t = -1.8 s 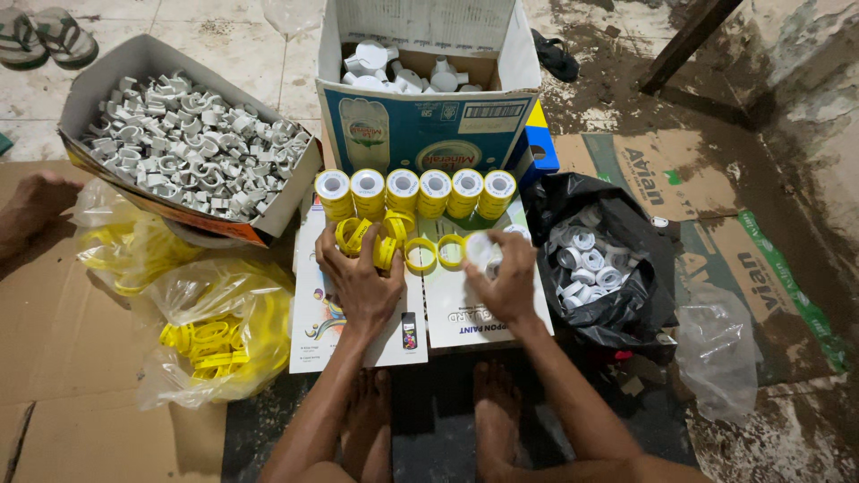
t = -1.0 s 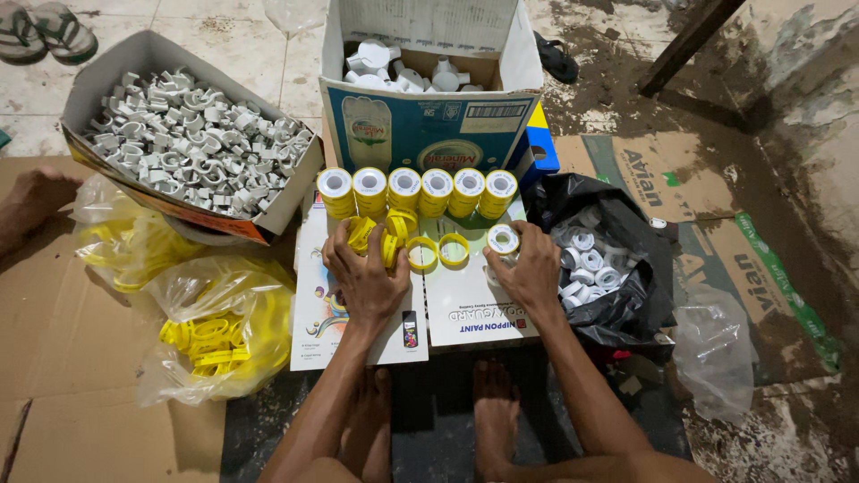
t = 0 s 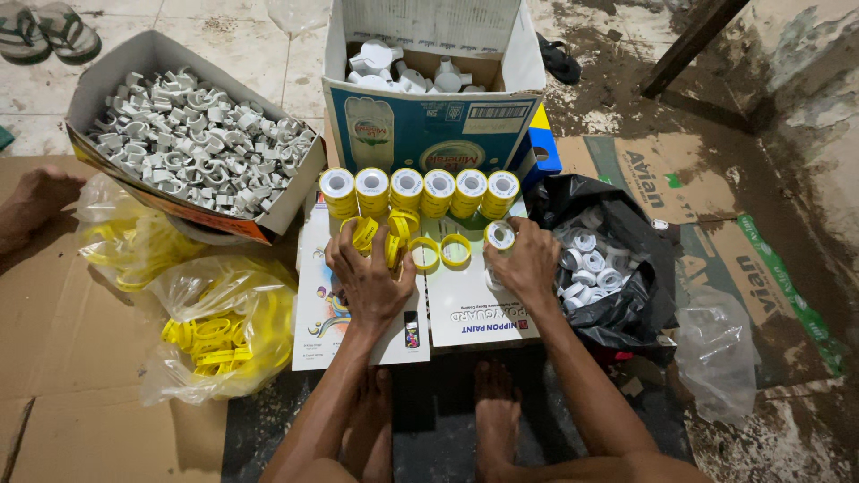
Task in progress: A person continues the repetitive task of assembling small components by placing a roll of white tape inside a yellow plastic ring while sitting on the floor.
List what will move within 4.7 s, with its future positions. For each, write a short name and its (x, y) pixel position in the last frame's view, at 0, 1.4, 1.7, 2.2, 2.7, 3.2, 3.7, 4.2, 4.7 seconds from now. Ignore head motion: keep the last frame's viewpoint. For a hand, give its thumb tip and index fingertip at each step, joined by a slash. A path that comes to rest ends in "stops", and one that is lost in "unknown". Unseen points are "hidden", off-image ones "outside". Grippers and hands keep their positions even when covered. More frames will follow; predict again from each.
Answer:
yellow plastic ring: (455, 252) (457, 259) (469, 279) (468, 278) (440, 278) (443, 274) (448, 274) stops
white tape roll: (497, 262) (500, 277) (500, 277) (500, 277) (463, 274) (451, 277) stops
white tape roll: (501, 236) (528, 263) stops
left hand: (404, 254)/(384, 229) (455, 281)/(453, 273) (468, 293)/(461, 273) (479, 297)/(466, 258) (448, 295)/(446, 256) (442, 301)/(444, 256) (441, 283)/(446, 255) stops
right hand: (486, 246)/(511, 223) (517, 273)/(535, 251) (518, 271)/(539, 245) (515, 269)/(537, 244) (451, 291)/(466, 256) (444, 294)/(455, 259) (460, 277)/(456, 259) (460, 279)/(458, 268) (461, 279)/(459, 270)

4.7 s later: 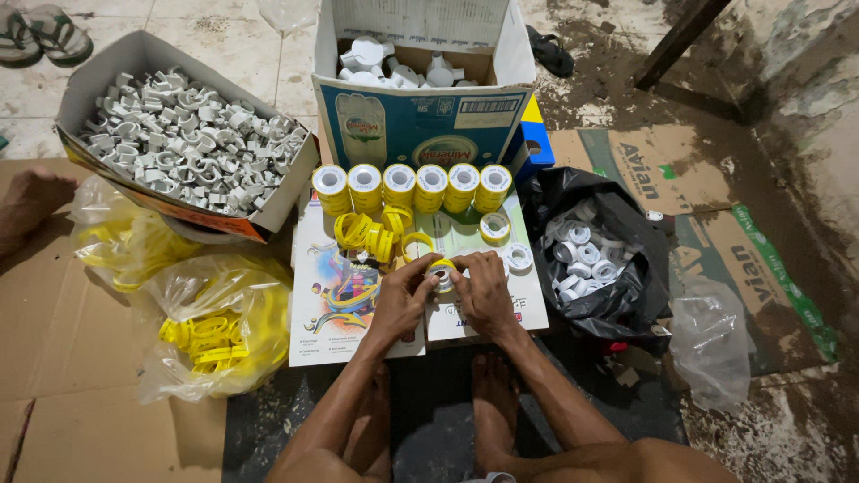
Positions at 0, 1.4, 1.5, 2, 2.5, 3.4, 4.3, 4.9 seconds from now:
yellow plastic ring: (442, 275) (496, 228) stops
yellow plastic ring: (417, 247) (417, 247) (417, 247) (417, 247) (417, 247) (415, 252) (462, 276) (460, 275)
white tape roll: (442, 278) (496, 224) stops
white tape roll: (490, 275) (490, 275) (490, 275) (490, 275) (490, 275) (490, 275) (493, 267) (465, 272)
left hand: (434, 277)/(440, 254) (433, 275)/(433, 268) (432, 275)/(432, 267) (433, 274)/(433, 268) (432, 275)/(432, 268) (426, 272)/(423, 262) (454, 295)/(445, 267) (438, 285)/(449, 260)
right hand: (454, 273)/(452, 265) (486, 242)/(510, 216) (488, 241)/(511, 216) (484, 237)/(512, 211) (486, 236)/(519, 209) (519, 280)/(519, 253) (483, 273)/(490, 261) (454, 285)/(464, 255)

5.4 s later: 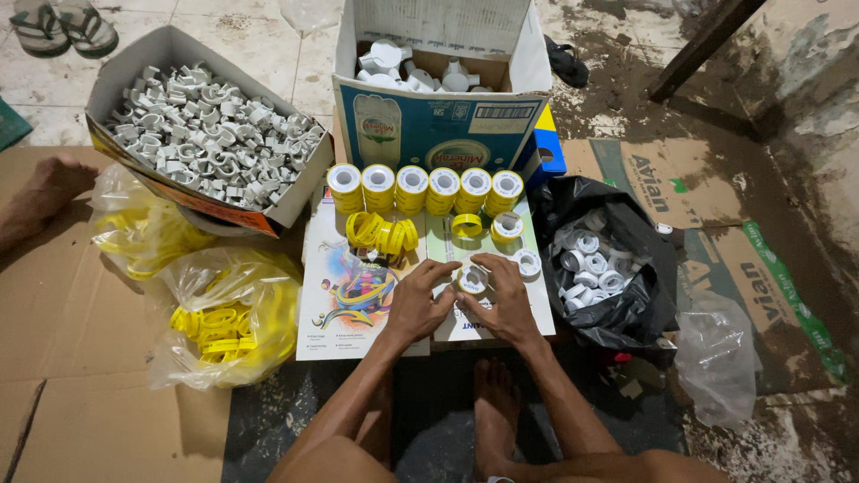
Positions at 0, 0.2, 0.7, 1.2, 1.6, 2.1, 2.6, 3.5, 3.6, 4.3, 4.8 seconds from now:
yellow plastic ring: (471, 282) (474, 284) (472, 282) (462, 275) (462, 276) (463, 280) (514, 228) stops
yellow plastic ring: (467, 225) (467, 225) (467, 225) (467, 225) (467, 225) (467, 225) (467, 225) (467, 225) (467, 225) (457, 264) (452, 265)
white tape roll: (474, 279) (475, 281) (472, 280) (465, 281) (464, 282) (464, 280) (517, 225) (511, 221) stops
left hand: (451, 289)/(461, 265) (458, 289)/(465, 267) (464, 299)/(460, 266) (454, 282)/(455, 267) (455, 281)/(453, 271) (454, 276)/(452, 265) (445, 268)/(451, 275) (446, 269)/(449, 275) (444, 270)/(448, 273) (448, 273)/(444, 264) (451, 278)/(444, 270)
right hand: (462, 291)/(471, 259) (476, 281)/(476, 260) (468, 284)/(473, 262) (472, 282)/(471, 261) (472, 282)/(470, 266) (455, 298)/(468, 260) (503, 239)/(534, 217) (485, 239)/(504, 224) (466, 247)/(470, 240) (461, 270)/(461, 255) (513, 271)/(527, 248)

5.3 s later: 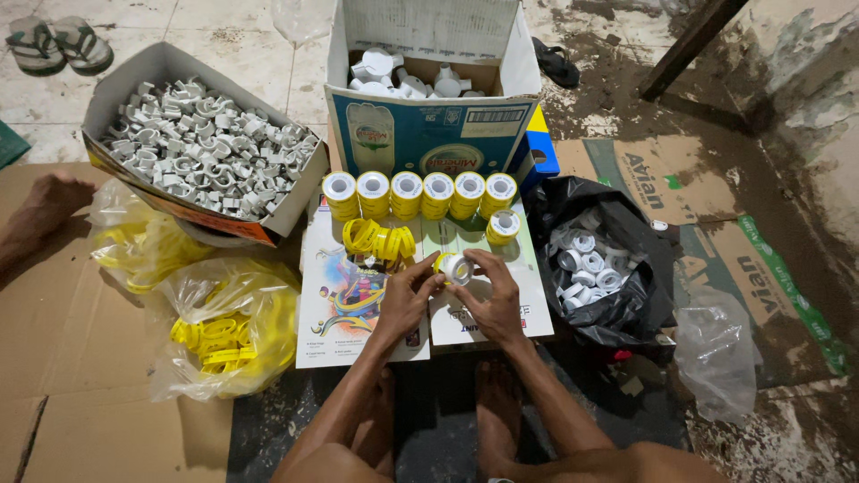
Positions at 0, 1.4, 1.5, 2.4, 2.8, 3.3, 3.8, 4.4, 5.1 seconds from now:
yellow plastic ring: (442, 264) (451, 274) (451, 273) (508, 228) stops
yellow plastic ring: hidden hidden hidden hidden hidden hidden (402, 244) (402, 235) (448, 271)
white tape roll: (458, 268) (452, 281) (452, 281) (509, 224) stops
left hand: (441, 276)/(438, 252) (448, 280)/(445, 270) (448, 281)/(446, 272) (438, 272)/(442, 270) (440, 274)/(443, 273) (442, 275)/(443, 274) (413, 261)/(400, 255) (414, 250)/(400, 240) (461, 286)/(440, 282)
right hand: (449, 286)/(466, 249) (459, 275)/(458, 260) (459, 276)/(459, 261) (492, 236)/(526, 221) (488, 233)/(521, 216) (487, 233)/(524, 212) (490, 236)/(526, 229) (457, 261)/(474, 272) (466, 254)/(480, 269)

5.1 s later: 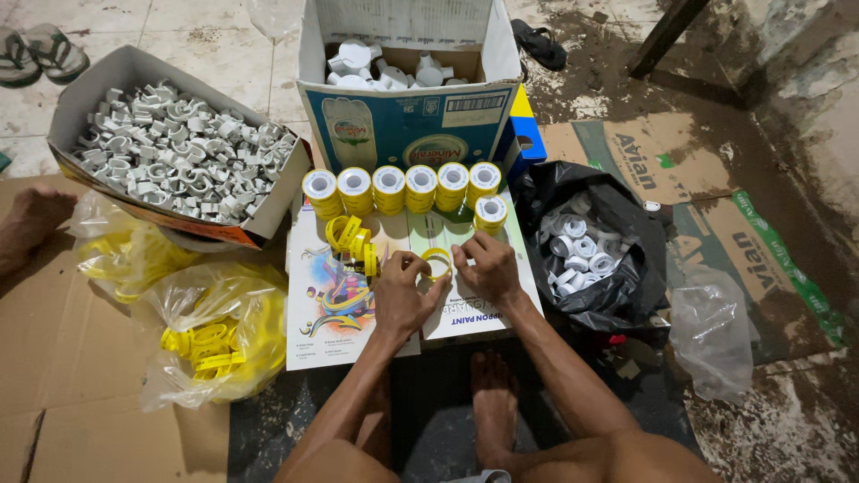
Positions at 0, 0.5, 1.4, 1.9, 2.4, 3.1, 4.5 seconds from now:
yellow plastic ring: (435, 264) (451, 272) stops
left hand: (449, 279)/(427, 276) (455, 291)/(439, 252) stops
right hand: (452, 246)/(468, 260) (563, 243)/(569, 243) (593, 247)/(598, 245) (569, 248)/(579, 243) (585, 254)/(598, 241) (571, 251)/(591, 219) (571, 256)/(588, 215)

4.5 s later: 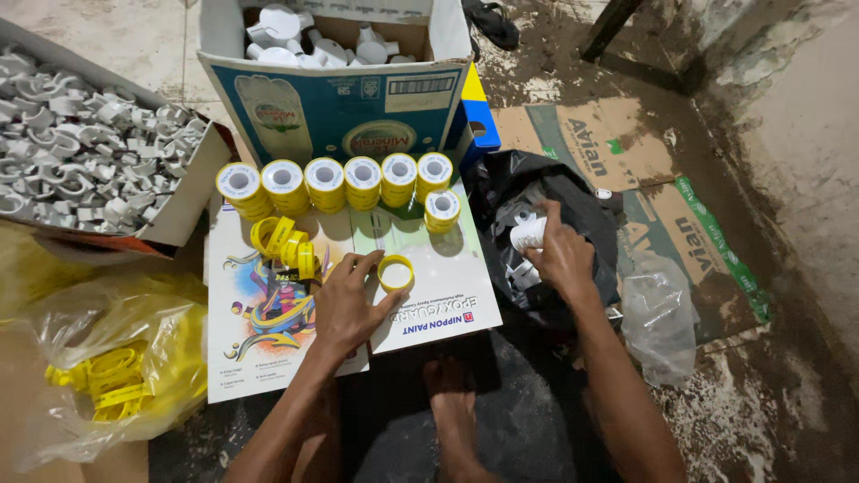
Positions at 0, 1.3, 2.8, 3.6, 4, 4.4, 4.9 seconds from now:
stack of white tape rolls: (528, 236) (464, 259) stops
white tape roll: hidden hidden (474, 247) (392, 271) (386, 278) (381, 271) (386, 276)
left hand: (404, 295)/(383, 254) (404, 293)/(385, 255) (399, 299)/(383, 254) (367, 261)/(373, 258) (387, 276)/(376, 262) (373, 268)/(375, 270) (379, 271)/(378, 265)
right hand: (523, 253)/(540, 209) (472, 281)/(441, 227) (465, 269)/(467, 227) (398, 289)/(390, 257) (393, 301)/(388, 260) (375, 289)/(388, 247) (395, 267)/(393, 260)

